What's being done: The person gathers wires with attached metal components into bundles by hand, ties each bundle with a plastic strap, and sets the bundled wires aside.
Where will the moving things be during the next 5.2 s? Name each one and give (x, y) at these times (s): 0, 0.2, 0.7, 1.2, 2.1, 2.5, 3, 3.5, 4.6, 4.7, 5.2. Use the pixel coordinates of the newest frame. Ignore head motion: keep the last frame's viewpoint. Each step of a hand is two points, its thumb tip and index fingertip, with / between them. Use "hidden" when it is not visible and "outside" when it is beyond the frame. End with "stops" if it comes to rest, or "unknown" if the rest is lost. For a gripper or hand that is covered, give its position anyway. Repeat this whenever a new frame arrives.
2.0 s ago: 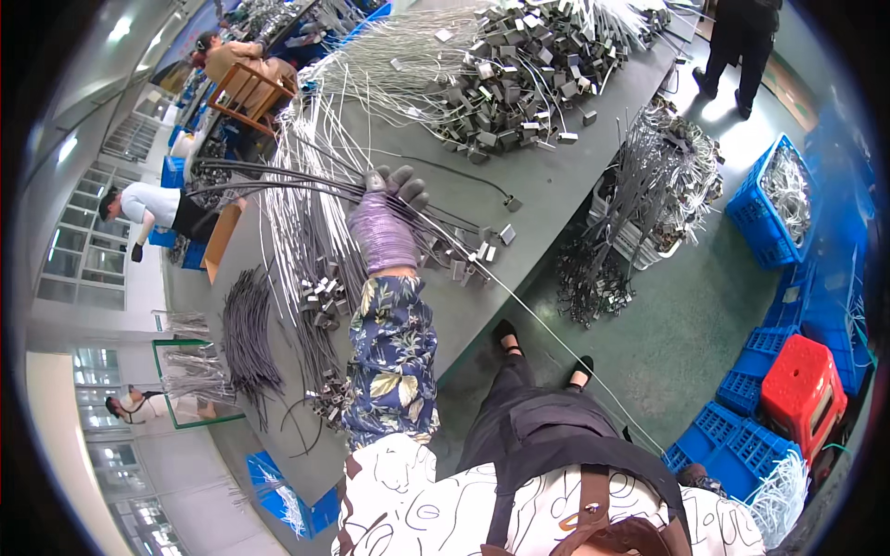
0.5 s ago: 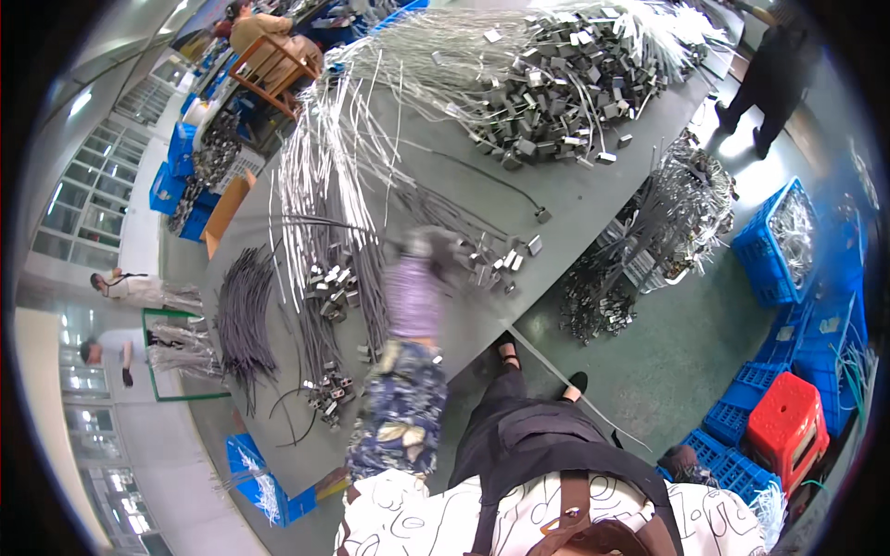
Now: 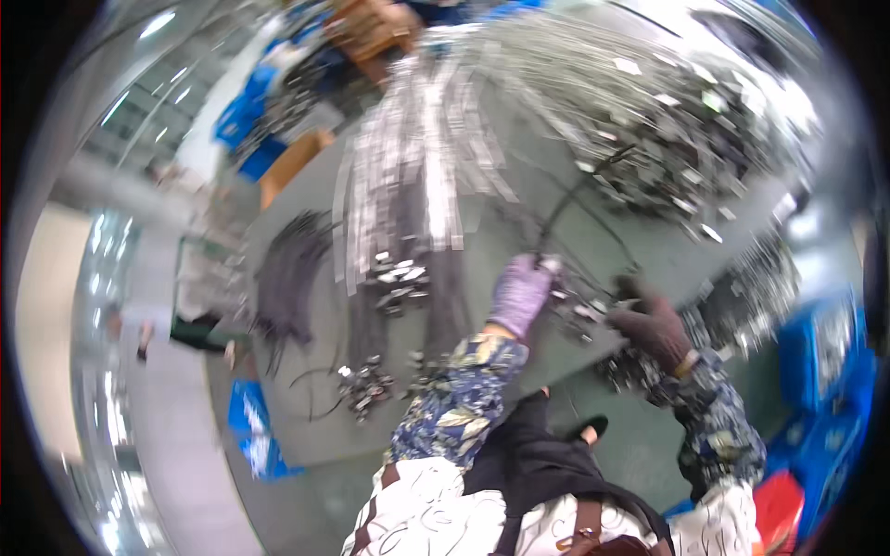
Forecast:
bunch of black sleeve tubes: (548, 229) (524, 207) (597, 251) (507, 184) (462, 219) (560, 222) (647, 277) (654, 245) (541, 254) (536, 239) (555, 226)
single wire with metal clip: hidden (587, 145) (613, 252) (603, 358) (562, 373) (566, 256) hidden hidden hidden hidden hidden
single wire with metal clip: hidden hidden hidden hidden hidden (714, 158) (723, 243) (649, 344) (614, 389) (605, 367) (570, 255)
left hand: (556, 259)/(551, 265) (541, 245)/(547, 261) (624, 276)/(634, 282) (550, 206)/(563, 207) (519, 226)/(538, 235) (552, 259)/(554, 271) (656, 300)/(663, 306) (666, 265)/(674, 268) (587, 252)/(602, 263) (588, 243)/(599, 258) (554, 256)/(554, 270)
right hand: (613, 311)/(621, 280) (629, 215)/(628, 186) (660, 444)/(662, 443) outside (663, 497)/(667, 494) (627, 315)/(648, 270) (662, 362)/(665, 350) outside (651, 524)/(650, 528) (655, 491)/(657, 492) (707, 254)/(716, 249)

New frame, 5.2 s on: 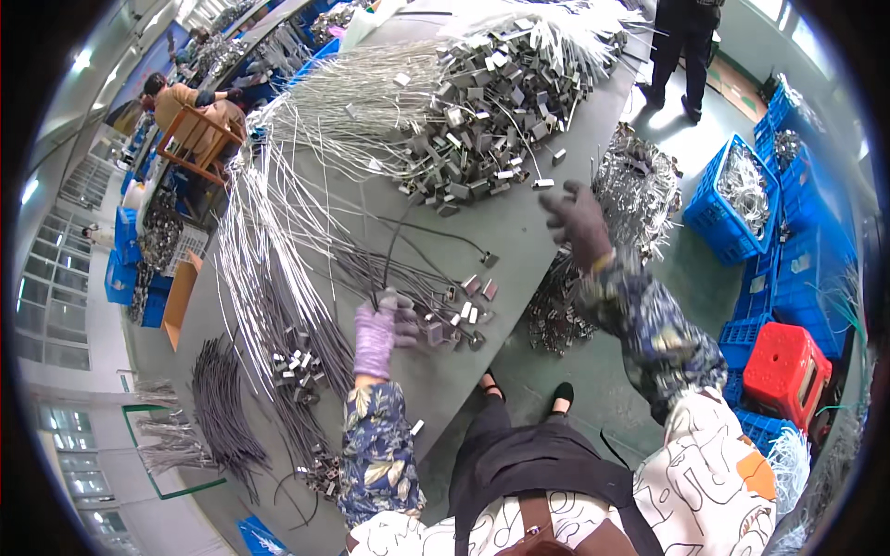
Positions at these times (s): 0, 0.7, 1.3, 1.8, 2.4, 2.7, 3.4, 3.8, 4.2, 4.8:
bunch of black sleeve tubes: (388, 261) (442, 259) (346, 256) (488, 331) (385, 265) (381, 277) (473, 275) (371, 235) (363, 263) (385, 303)
single wire with metal clip: (509, 118) (509, 316) (507, 349) (533, 369) (419, 283) hidden hidden hidden hidden hidden
single wire with metal clip: hidden hidden hidden hidden hidden (458, 120) (530, 327) (521, 349) (506, 349) (493, 343)
left hand: (399, 288)/(409, 298) (474, 256)/(489, 252) (369, 232)/(390, 223) (523, 341)/(537, 342) (402, 278)/(411, 285) (396, 298)/(410, 298) (513, 280)/(521, 274) (389, 234)/(407, 227) (396, 238)/(420, 237) (404, 292)/(424, 291)
right hand: (544, 203)/(557, 191) (663, 490)/(670, 485) (671, 476)/(673, 471) (661, 458)/(665, 454) (491, 302)/(485, 267) (501, 174)/(511, 150) (668, 486)/(669, 482) (678, 479)/(680, 475) (679, 470)/(682, 468) (607, 395)/(608, 385)

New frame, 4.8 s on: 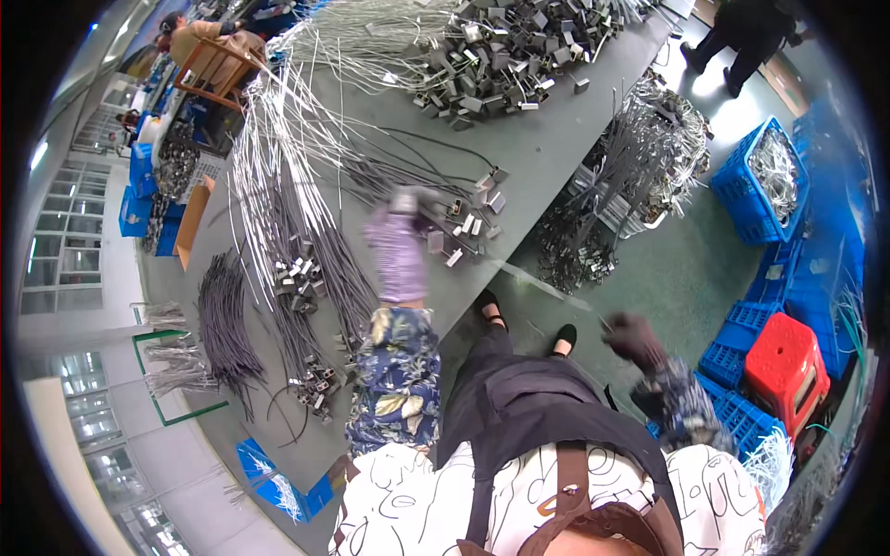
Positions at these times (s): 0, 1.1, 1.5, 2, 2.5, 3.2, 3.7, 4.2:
bundle of sleeved wires with metal clips: (359, 170) (319, 164) (280, 166) (198, 150) (250, 78) (249, 79) (227, 93) (217, 86)
left hand: (403, 196)/(424, 197) (428, 216)/(431, 207) (262, 314)/(260, 321) (281, 108)/(326, 78) unknown
right hand: (606, 340)/(609, 331) (423, 189)/(433, 173) (419, 205)/(421, 201) (408, 224)/(405, 211) (305, 161)/(277, 78) (244, 116)/(247, 92) (260, 148)/(258, 118) (280, 185)/(284, 178)

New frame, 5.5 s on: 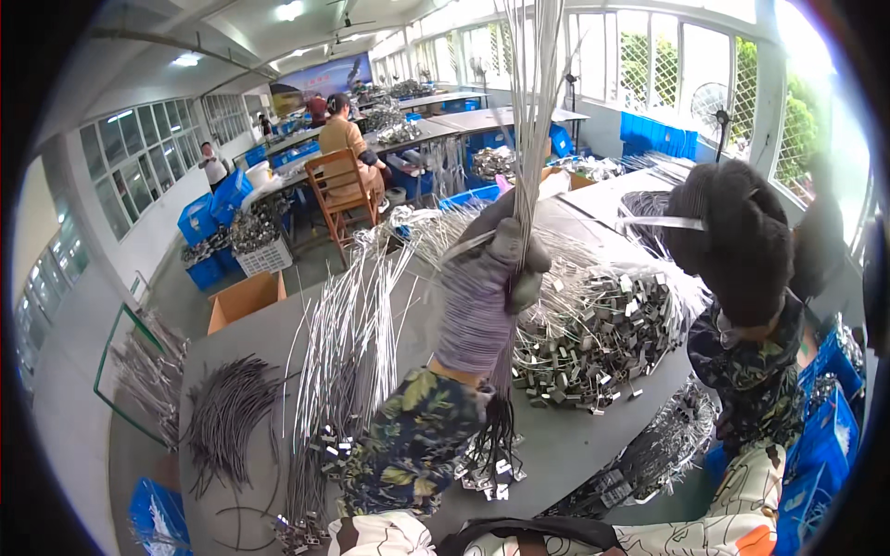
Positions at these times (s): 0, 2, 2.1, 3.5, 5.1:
bundle of sleeved wires with metal clips: (517, 271) (563, 306) (556, 308) (543, 306) hidden
translucent plastic strap: (654, 222) hidden hidden (637, 346) hidden
left hand: (516, 222)/(535, 224) (561, 244)/(549, 208) (564, 247)/(553, 213) (567, 301)/(546, 266) (358, 381)/(383, 367)
right hand: (721, 195)/(702, 206) (541, 273)/(534, 263) (537, 275)/(530, 264) (562, 309)/(569, 278) unknown

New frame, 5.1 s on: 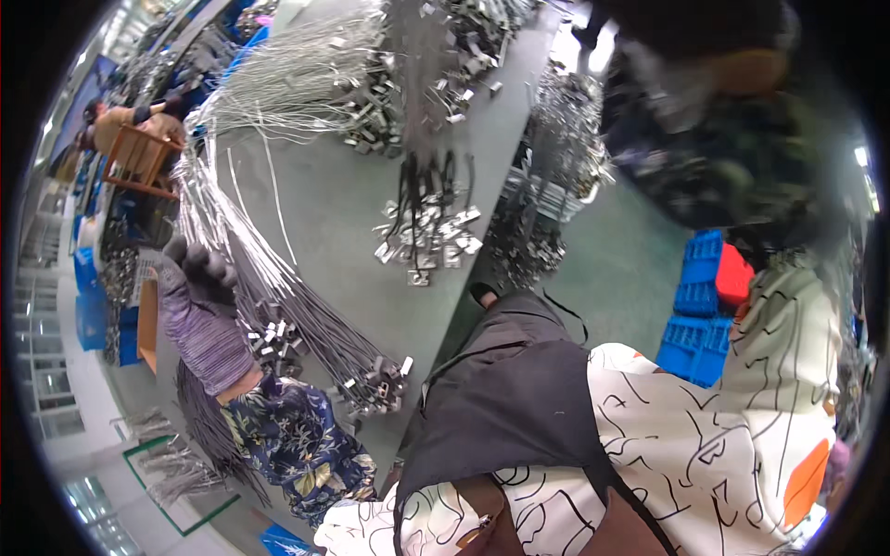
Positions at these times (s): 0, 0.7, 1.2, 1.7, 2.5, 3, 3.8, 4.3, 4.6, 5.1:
bundle of sleeved wires with metal clips: hidden (601, 232) (586, 230) (560, 209) hidden hidden hidden hidden hidden hidden
bundle of sleeved wires with metal clips: (292, 292) (292, 292) (292, 292) (292, 292) (292, 292) (292, 292) (311, 250) (360, 279) (280, 203) (171, 208)
large bunch of tied wires: (535, 195) (535, 195) (535, 195) (534, 175) (580, 199) (570, 163) hidden hidden hidden hidden
left hand: (169, 260)/(188, 231) (305, 299)/(317, 299) (517, 254)/(513, 251) (541, 156)/(546, 154) (563, 143)/(557, 141) (555, 164)/(540, 155) (438, 300)/(426, 289) (356, 239)/(364, 239) (140, 173)/(139, 136) (92, 167)/(122, 122)

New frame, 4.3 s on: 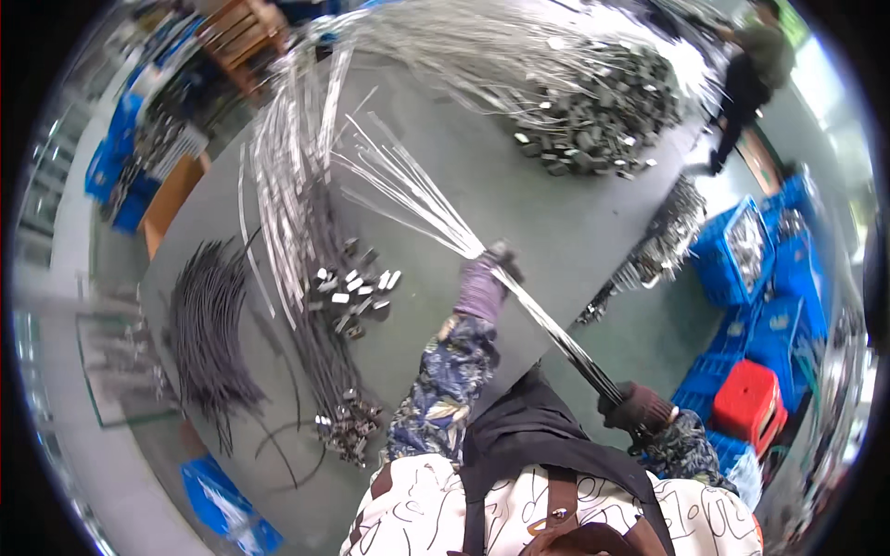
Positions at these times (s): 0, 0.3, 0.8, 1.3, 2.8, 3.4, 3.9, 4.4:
bundle of sleeved wires with metal clips: (512, 285) (588, 187) (403, 70) (419, 119) (559, 64) (535, 17) (513, 77) (629, 21)
translucent plastic strap: hidden hidden hidden hidden (686, 21) (524, 57) (430, 57) (738, 10)
left hand: (505, 238)/(507, 242) outside outside outside outside outside outside/(585, 21) unknown
right hand: (604, 423)/(603, 410) (605, 378)/(609, 361) (595, 290)/(587, 272) (598, 278)/(591, 273) (749, 34)/(734, 34) unknown

